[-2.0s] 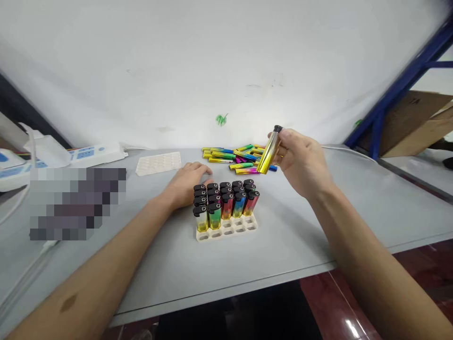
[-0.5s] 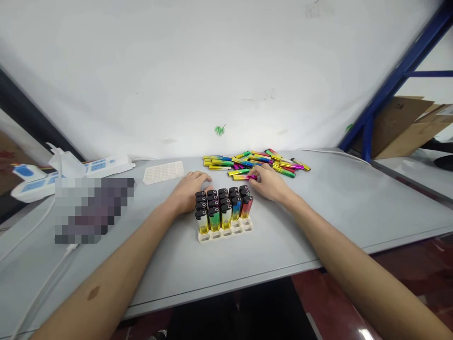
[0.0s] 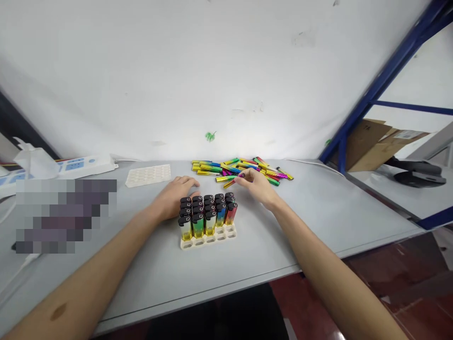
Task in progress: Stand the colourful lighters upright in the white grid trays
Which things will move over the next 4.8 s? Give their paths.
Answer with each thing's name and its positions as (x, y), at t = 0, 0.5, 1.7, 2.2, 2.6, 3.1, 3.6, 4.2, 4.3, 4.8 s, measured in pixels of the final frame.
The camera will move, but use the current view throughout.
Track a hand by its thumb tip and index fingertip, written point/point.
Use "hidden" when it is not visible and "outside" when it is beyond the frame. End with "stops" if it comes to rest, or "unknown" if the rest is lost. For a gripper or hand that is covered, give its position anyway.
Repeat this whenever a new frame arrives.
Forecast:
magenta-gold lighter: (232, 182) hidden (245, 179) (245, 189) (222, 218) stops
green-gold lighter: (224, 178) (224, 178) (224, 178) (224, 178) (224, 178) (224, 178) (224, 178) (232, 182) (231, 182) (227, 188)

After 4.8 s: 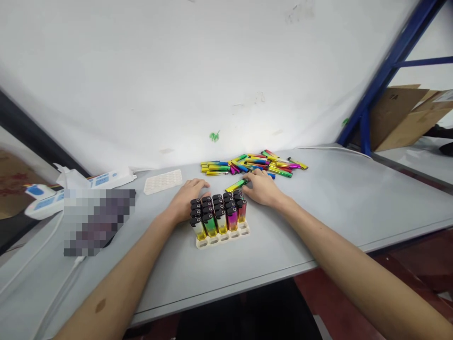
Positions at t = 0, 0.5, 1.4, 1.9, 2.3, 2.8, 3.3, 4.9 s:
green-gold lighter: (236, 185) (245, 179) (246, 178) (247, 179) (244, 178) (257, 189) (247, 212) (243, 216)
right hand: (244, 186)/(243, 178) (243, 167)/(245, 168) (244, 165)/(249, 188) (244, 163)/(251, 187) (243, 164)/(238, 185) (250, 171)/(255, 176) (246, 208)/(248, 197) (268, 180)/(270, 176)

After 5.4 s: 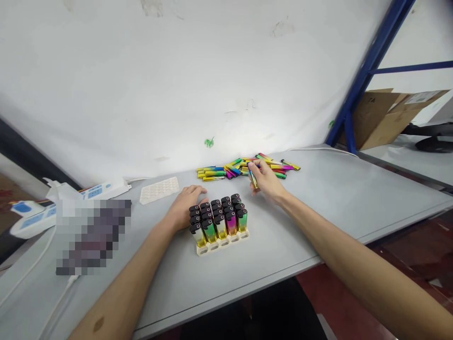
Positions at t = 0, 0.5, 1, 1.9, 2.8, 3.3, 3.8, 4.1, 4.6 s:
blue-gold lighter: (253, 178) (240, 177) (251, 176) (245, 178) (241, 185) (242, 175) (211, 220) (203, 243) (202, 238)
right hand: (249, 161)/(250, 168) (238, 172)/(239, 184) (249, 166)/(255, 183) (243, 167)/(247, 190) (229, 184)/(235, 192) (236, 176)/(245, 180) (202, 215)/(210, 203) (187, 251)/(198, 242) (185, 250)/(200, 238)

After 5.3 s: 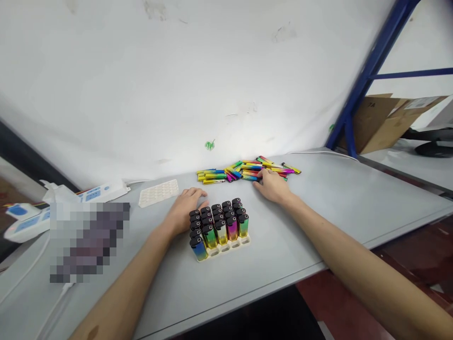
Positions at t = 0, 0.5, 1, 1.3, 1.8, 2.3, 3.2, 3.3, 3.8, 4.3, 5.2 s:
blue-gold lighter: (251, 178) (255, 182) (247, 186) (249, 185) (248, 187) (247, 187) (248, 185) (249, 182) (219, 245) (209, 247) (211, 244)
right hand: (255, 183)/(258, 179) (252, 167)/(253, 171) (236, 186)/(251, 194) (241, 187)/(255, 193) (238, 187)/(256, 193) (238, 187)/(254, 194) (244, 175)/(249, 182) (249, 171)/(250, 176) (220, 244)/(221, 228) (210, 256)/(212, 242) (259, 176)/(261, 169)

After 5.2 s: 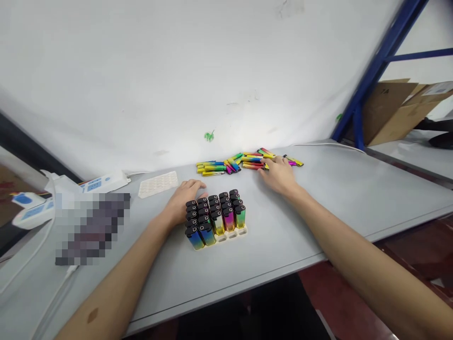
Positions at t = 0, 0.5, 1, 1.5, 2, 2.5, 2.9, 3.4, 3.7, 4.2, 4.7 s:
red-gold lighter: (253, 166) (253, 166) (266, 161) (260, 167) (258, 170) (251, 175) (252, 170) (250, 168) (221, 216) (219, 230) (219, 232)
left hand: (206, 193)/(206, 189) (206, 193)/(207, 189) (207, 193)/(206, 189) (206, 193)/(206, 188) (206, 193)/(206, 188) (206, 193)/(206, 188) (206, 193)/(206, 189) (207, 194)/(206, 189) (207, 194)/(207, 190) (208, 203)/(208, 191) (206, 202)/(207, 190)
right hand: (259, 168)/(261, 161) (258, 166)/(262, 169) (257, 156)/(262, 165) (251, 163)/(263, 174) (249, 167)/(257, 178) (243, 175)/(253, 182) (245, 169)/(250, 177) (253, 155)/(252, 166) (224, 211)/(225, 199) (215, 237)/(217, 226) (209, 243)/(209, 224)

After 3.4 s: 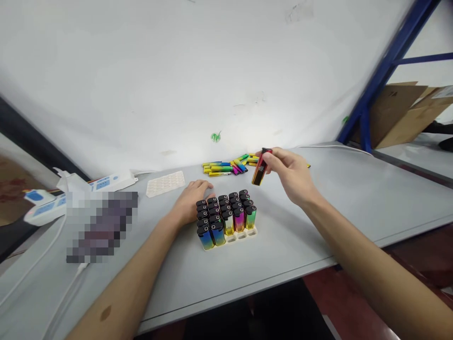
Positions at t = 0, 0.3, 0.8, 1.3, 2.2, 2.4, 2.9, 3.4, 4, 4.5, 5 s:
blue-gold lighter: (218, 234) (218, 234) (218, 234) (218, 233) (226, 214) (222, 231) (219, 236) stops
red-gold lighter: (260, 167) (234, 215) (230, 230) stops
green-gold lighter: (284, 171) (284, 171) (284, 171) (284, 171) (284, 171) (284, 171) (284, 171) (284, 171) (283, 169) (269, 172) (274, 174)
left hand: (214, 193)/(213, 189) (214, 194)/(214, 190) (215, 203)/(215, 191) (214, 202)/(214, 190) (213, 197)/(215, 191) (214, 194)/(214, 190) stops
right hand: (264, 155)/(262, 166) (237, 209)/(238, 198) (228, 236)/(229, 224) (221, 242)/(220, 222) (233, 205)/(240, 202) (216, 234)/(224, 217) (208, 234)/(218, 226) (210, 244)/(217, 229) (279, 172)/(283, 171) (270, 175)/(269, 174) (274, 166)/(278, 171)

